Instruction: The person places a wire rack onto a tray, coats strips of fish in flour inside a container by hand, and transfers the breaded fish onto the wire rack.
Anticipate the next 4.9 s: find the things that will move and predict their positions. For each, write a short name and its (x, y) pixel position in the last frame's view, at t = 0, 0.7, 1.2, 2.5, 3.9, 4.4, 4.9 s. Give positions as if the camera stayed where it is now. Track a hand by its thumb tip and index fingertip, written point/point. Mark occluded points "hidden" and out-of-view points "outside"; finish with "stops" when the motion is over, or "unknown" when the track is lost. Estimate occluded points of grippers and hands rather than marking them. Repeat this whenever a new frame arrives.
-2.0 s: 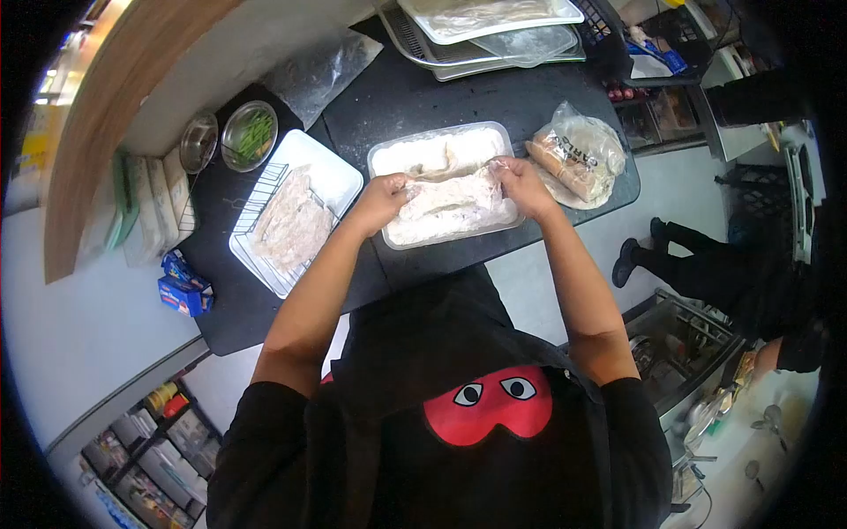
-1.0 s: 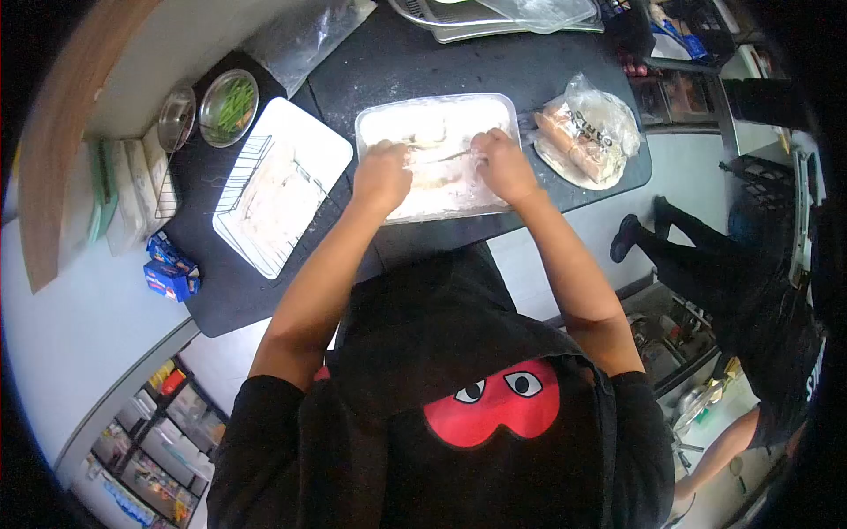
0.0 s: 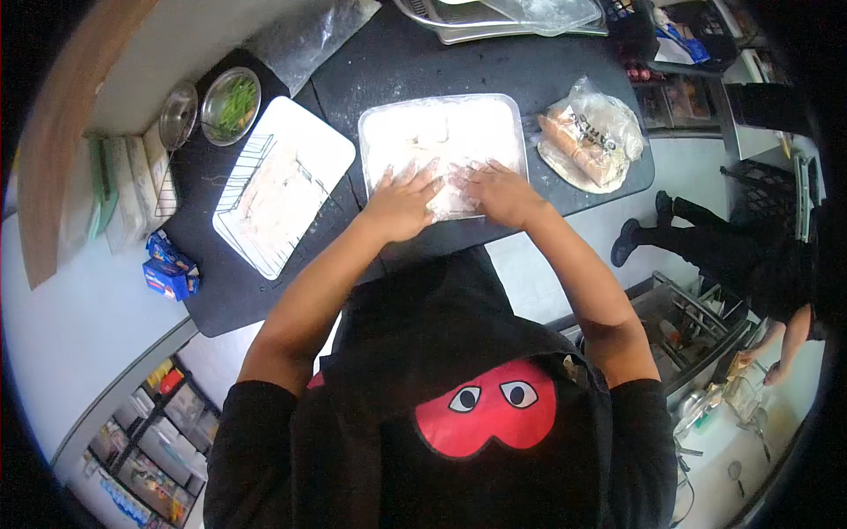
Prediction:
wide floured fish strip: (450, 189) (445, 173) (446, 168) (440, 172) (450, 171) (424, 174) (455, 178)
left hand: (432, 216)/(440, 180) (410, 172)/(414, 154) (410, 170)/(416, 155) (418, 216)/(416, 181) (430, 183)/(433, 162) (396, 173)/(399, 158) (426, 219)/(437, 183)
right hand: (480, 202)/(459, 181) (485, 166)/(473, 142) (490, 171)/(478, 160) (487, 165)/(479, 141) (471, 180)/(466, 160) (444, 178)/(437, 166) (481, 160)/(472, 155)

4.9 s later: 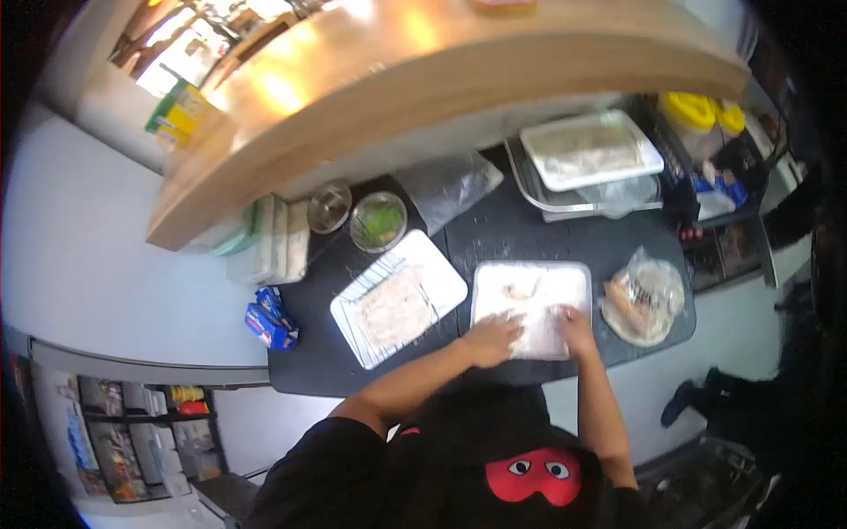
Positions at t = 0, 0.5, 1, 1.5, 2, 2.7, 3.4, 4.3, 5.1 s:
wide floured fish strip: (536, 325) (553, 340) (527, 333) (523, 329) (528, 325) (556, 338) (547, 319) (555, 301) (416, 308)
left hand: (509, 352)/(523, 326) (499, 342)/(504, 327) (492, 345)/(495, 328) (501, 329)/(503, 320) (493, 338)/(502, 328) (506, 350)/(519, 321) (514, 332)/(525, 314) (510, 304)/(513, 289) (384, 311)/(385, 295)
right hand: (558, 315)/(551, 310) (558, 341)/(556, 337) (514, 338)/(514, 337) (515, 325)/(515, 317) (535, 340)/(532, 327) (543, 353)/(561, 327) (550, 332)/(551, 310) (566, 307)/(568, 294) (461, 289)/(459, 278)

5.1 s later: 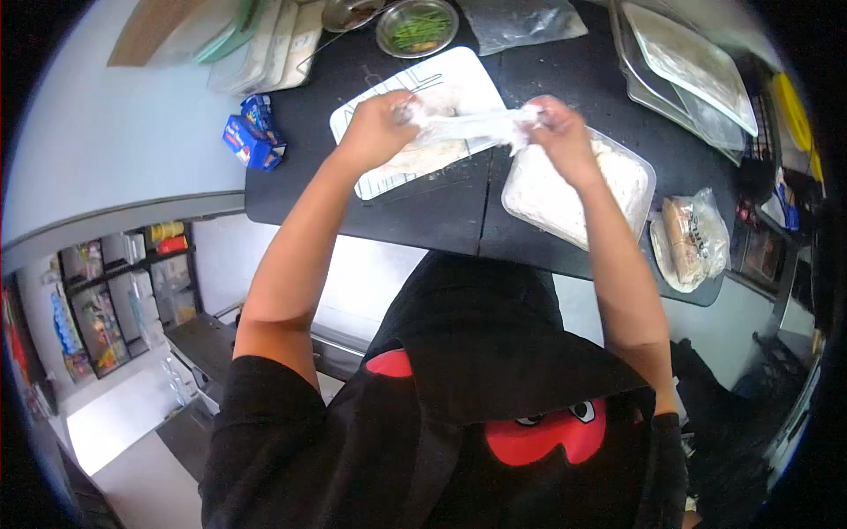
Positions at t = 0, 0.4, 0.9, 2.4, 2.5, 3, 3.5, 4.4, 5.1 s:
wide floured fish strip: (474, 127) (412, 179) (416, 177) hidden hidden (409, 175) stops
narrow floured fish strip: (572, 155) (572, 155) (572, 155) (600, 151) (601, 152) (605, 148) (610, 142) (584, 175) (569, 192)
left hand: (409, 127)/(414, 106) (364, 181)/(365, 160) (366, 163)/(371, 160) (594, 152)/(602, 144) (597, 151)/(605, 144) (604, 142)/(615, 138) (618, 141)/(623, 134) (555, 163)/(562, 150) (545, 199)/(562, 177)
right hand: (522, 127)/(522, 113) (438, 162)/(439, 151) (439, 156)/(439, 145) (619, 170)/(620, 155) (621, 172)/(623, 159) (627, 162)/(629, 151) (630, 161)/(630, 148) (626, 205)/(631, 189) (586, 229)/(580, 207)

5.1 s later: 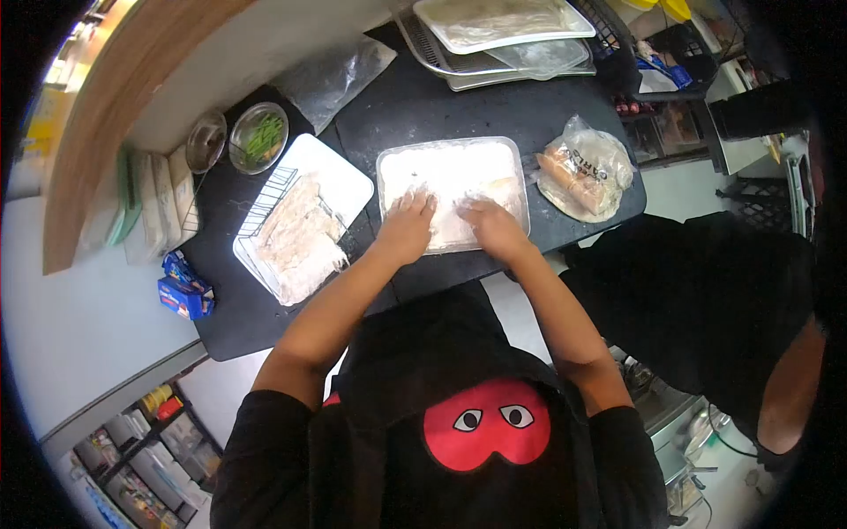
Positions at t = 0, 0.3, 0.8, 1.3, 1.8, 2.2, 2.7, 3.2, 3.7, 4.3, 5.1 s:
narrow floured fish strip: (447, 205) (449, 210) (453, 191) (446, 210) (447, 210) (450, 201) (450, 171) (459, 158) (460, 169) (388, 199) (275, 227)
left hand: (426, 227)/(431, 199) (438, 233)/(437, 198) (419, 193)/(422, 190) (406, 234)/(408, 236) (427, 233)/(419, 203) (435, 217)/(434, 193) (415, 181)/(422, 166) (435, 181)/(430, 161) (439, 185)/(440, 170) (364, 221)/(361, 209) (252, 240)/(252, 234)
right hand: (475, 229)/(460, 214) (465, 229)/(462, 197) (483, 205)/(483, 192) (494, 217)/(488, 200) (474, 222)/(480, 190) (474, 197)/(469, 184) (488, 176)/(476, 161) (475, 171)/(460, 152) (486, 174)/(483, 169) (430, 184)/(433, 179) (303, 211)/(305, 200)

